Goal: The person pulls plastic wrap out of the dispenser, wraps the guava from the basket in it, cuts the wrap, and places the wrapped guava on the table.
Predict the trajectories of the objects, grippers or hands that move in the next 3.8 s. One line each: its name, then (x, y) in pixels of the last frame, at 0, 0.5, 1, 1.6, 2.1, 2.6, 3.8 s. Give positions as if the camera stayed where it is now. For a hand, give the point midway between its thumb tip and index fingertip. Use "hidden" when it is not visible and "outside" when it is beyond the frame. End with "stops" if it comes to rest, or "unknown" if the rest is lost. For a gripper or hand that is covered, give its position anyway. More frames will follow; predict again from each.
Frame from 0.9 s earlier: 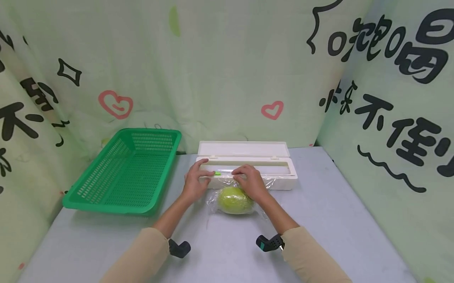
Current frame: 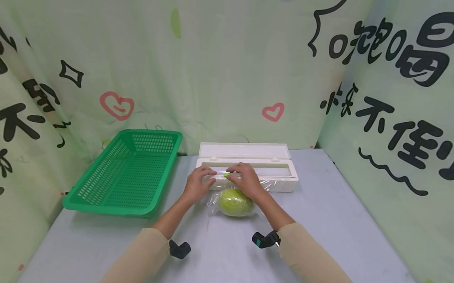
right hand: (232, 173) (233, 174) (246, 175) (293, 177) (299, 176) (297, 173) (287, 175)

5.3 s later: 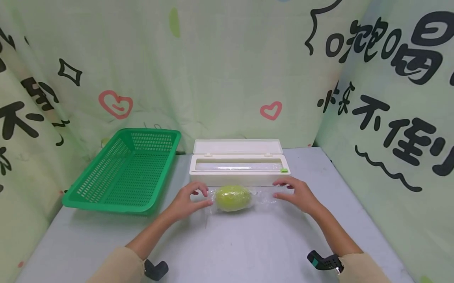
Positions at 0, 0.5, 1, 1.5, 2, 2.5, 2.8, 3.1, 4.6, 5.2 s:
green guava: (233, 198) (232, 201) (235, 200) (242, 185) (243, 184) (253, 176) (251, 182) (249, 181) (243, 177) (246, 175)
clear plastic wrap sheet: (240, 198) (233, 200) (232, 199) (238, 184) (240, 183) (247, 175) (246, 181) (245, 180) (240, 177) (243, 174)
left hand: (217, 199) (221, 200) (223, 197) (225, 178) (230, 181) (236, 176) (236, 180) (235, 178) (229, 174) (234, 174)
right hand: (278, 189) (247, 190) (241, 196) (249, 185) (249, 184) (259, 175) (257, 180) (256, 180) (250, 178) (252, 177)

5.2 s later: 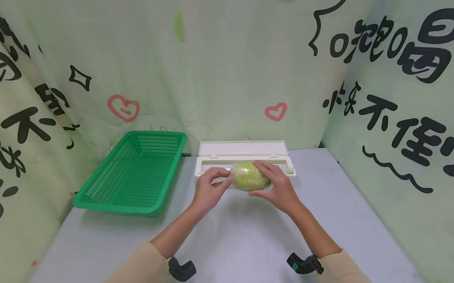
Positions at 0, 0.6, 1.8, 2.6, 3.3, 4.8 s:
green guava: (250, 176) (253, 177) (235, 181) (224, 181) stops
clear plastic wrap sheet: (248, 175) (252, 177) (240, 180) (235, 179) (231, 181) (229, 180)
right hand: (257, 178) (259, 178) (253, 173) (268, 168) (254, 170) (254, 176)

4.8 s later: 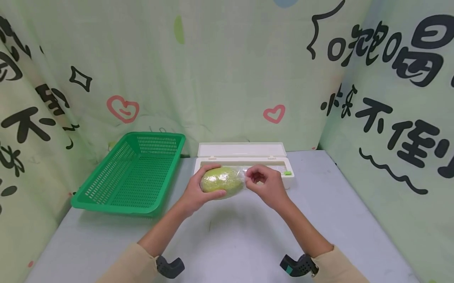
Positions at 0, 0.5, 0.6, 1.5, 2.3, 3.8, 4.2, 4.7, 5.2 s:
green guava: (221, 182) (216, 181) (216, 183) (221, 186) (225, 190) (231, 189) (232, 191) (233, 190) (232, 185)
clear plastic wrap sheet: (227, 181) (223, 180) (223, 181) (227, 184) (226, 189) (235, 186) (234, 189) (235, 188) (235, 183)
right hand: (252, 177) (249, 174) (248, 176) (243, 176) (235, 182) (241, 166) (242, 172) (243, 171) (244, 163)

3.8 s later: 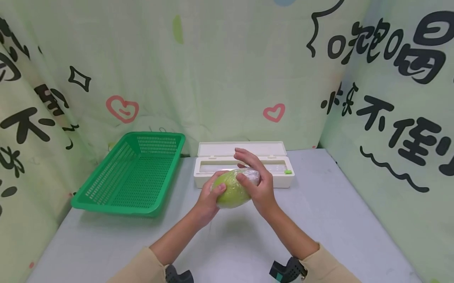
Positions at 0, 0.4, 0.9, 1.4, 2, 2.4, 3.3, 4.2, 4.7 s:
green guava: (231, 189) (232, 190) (233, 189) (232, 184) (229, 189) (237, 190) (240, 198) stops
clear plastic wrap sheet: (236, 186) (234, 188) (235, 187) (236, 182) (235, 189) (239, 189) (241, 198) stops
left hand: (236, 177) (236, 178) (236, 177) (235, 174) (236, 181) (231, 183) (237, 196) stops
right hand: (241, 165) (242, 171) (243, 170) (244, 163) (244, 186) (253, 186) (255, 193) stops

